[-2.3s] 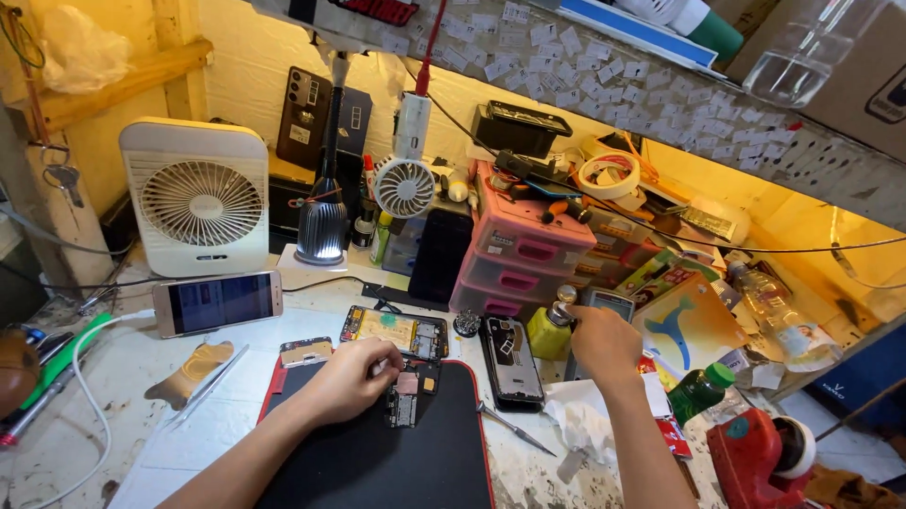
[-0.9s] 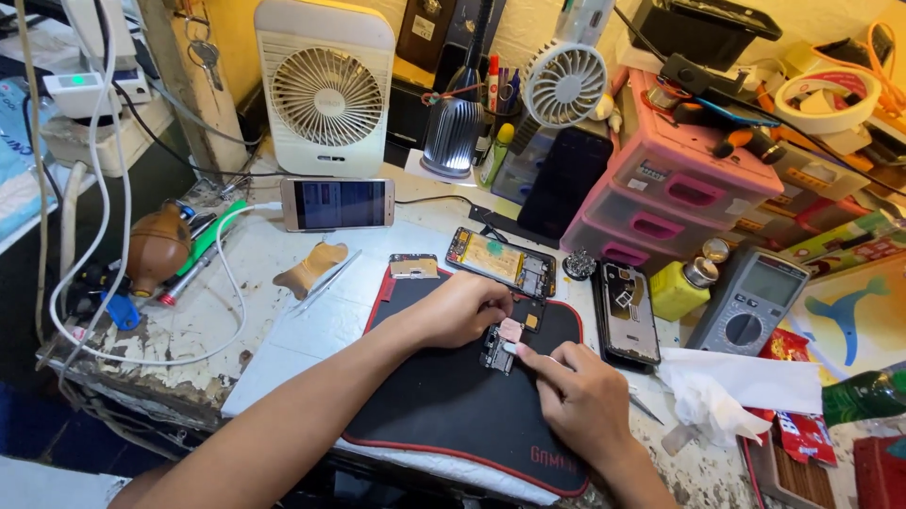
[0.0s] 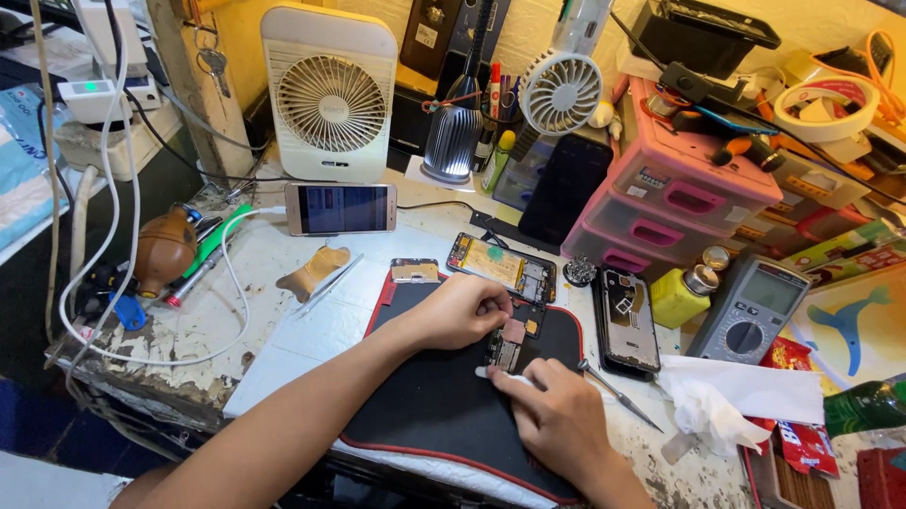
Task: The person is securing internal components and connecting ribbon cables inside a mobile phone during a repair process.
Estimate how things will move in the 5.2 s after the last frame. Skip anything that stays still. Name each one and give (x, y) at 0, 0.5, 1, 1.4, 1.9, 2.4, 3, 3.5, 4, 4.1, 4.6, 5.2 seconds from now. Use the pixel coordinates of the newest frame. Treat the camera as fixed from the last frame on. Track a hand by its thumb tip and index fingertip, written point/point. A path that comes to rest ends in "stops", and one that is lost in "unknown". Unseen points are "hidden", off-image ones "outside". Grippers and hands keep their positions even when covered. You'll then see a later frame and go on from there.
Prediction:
white toothbrush: (518, 380) (529, 377) (533, 368) (534, 361) (537, 355) (537, 354) (541, 356) (546, 350) (556, 362) (545, 362) (544, 356) (534, 368)
right hand: (521, 383)/(496, 367) (526, 383)/(498, 368) (541, 374)/(512, 357) (540, 365)/(513, 350) (538, 361)/(514, 343) (539, 366)/(514, 345) (542, 365)/(522, 342) (544, 364)/(525, 341) (555, 368)/(531, 344) (542, 371)/(517, 347) (537, 371)/(511, 353) (528, 370)/(502, 354)

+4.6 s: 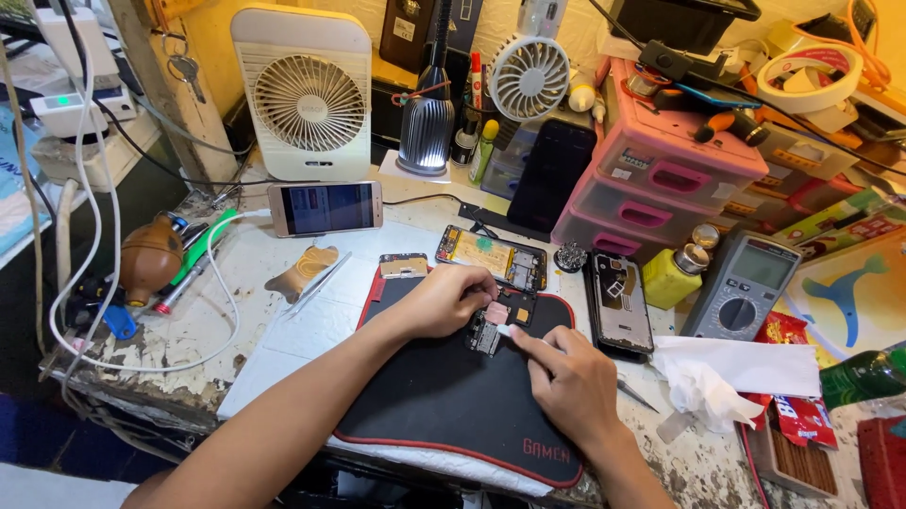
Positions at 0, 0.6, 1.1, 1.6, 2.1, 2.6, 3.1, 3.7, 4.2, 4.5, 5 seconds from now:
phone circuit board: (488, 328) (490, 327) (489, 329) (492, 324) (492, 329) (495, 319) (496, 319) (507, 343) (505, 359) stops
white toothbrush: (535, 342) (526, 354) (524, 344) (532, 341) (529, 347) (552, 337) (546, 352) (550, 360) (561, 371) stops
left hand: (484, 293)/(490, 300) (485, 292)/(489, 301) (485, 294)/(488, 301) (486, 292)/(491, 300) (486, 295)/(489, 300) (489, 286)/(490, 293) (489, 287)/(490, 294) (493, 320)/(495, 321) (446, 231)/(442, 242) (456, 252)/(442, 269) (468, 270)/(461, 276)
right hand: (528, 357)/(502, 340) (519, 357)/(492, 342) (517, 360)/(492, 344) (519, 354)/(495, 336) (532, 354)/(508, 333) (550, 340)/(544, 329) (539, 351)/(539, 345) (540, 348)/(536, 344) (613, 330)/(603, 315) (664, 337)/(654, 322) outside/(642, 467)

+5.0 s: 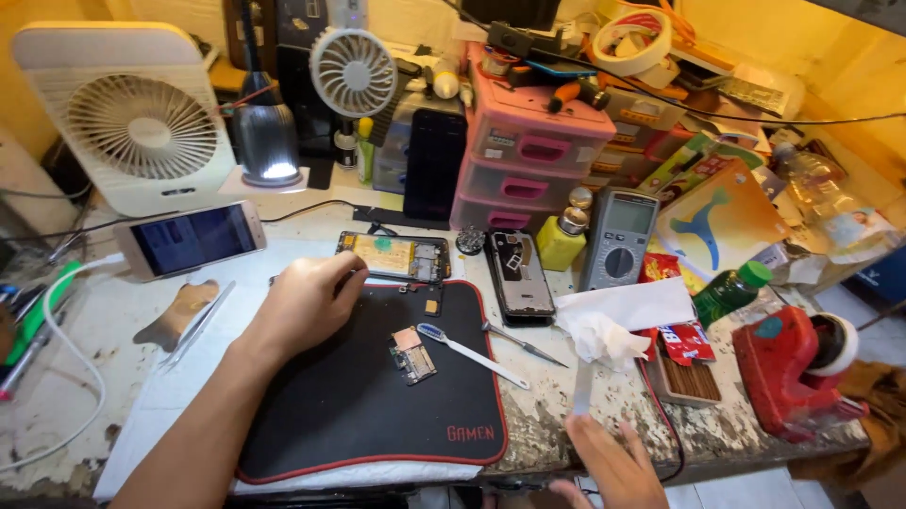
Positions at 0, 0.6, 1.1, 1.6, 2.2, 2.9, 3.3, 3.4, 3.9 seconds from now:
flat metal pry tool: (582, 392) (478, 332) (378, 310) (392, 321) (387, 321) (390, 326) stops
left hand: (361, 276)/(355, 284) (405, 349)/(418, 305) (413, 327)/(399, 333) (421, 337)/(402, 341) (417, 337)/(397, 341) stops
right hand: (553, 488)/(565, 422) (532, 351)/(537, 340) (440, 392)/(429, 376) (410, 411)/(403, 378) stops

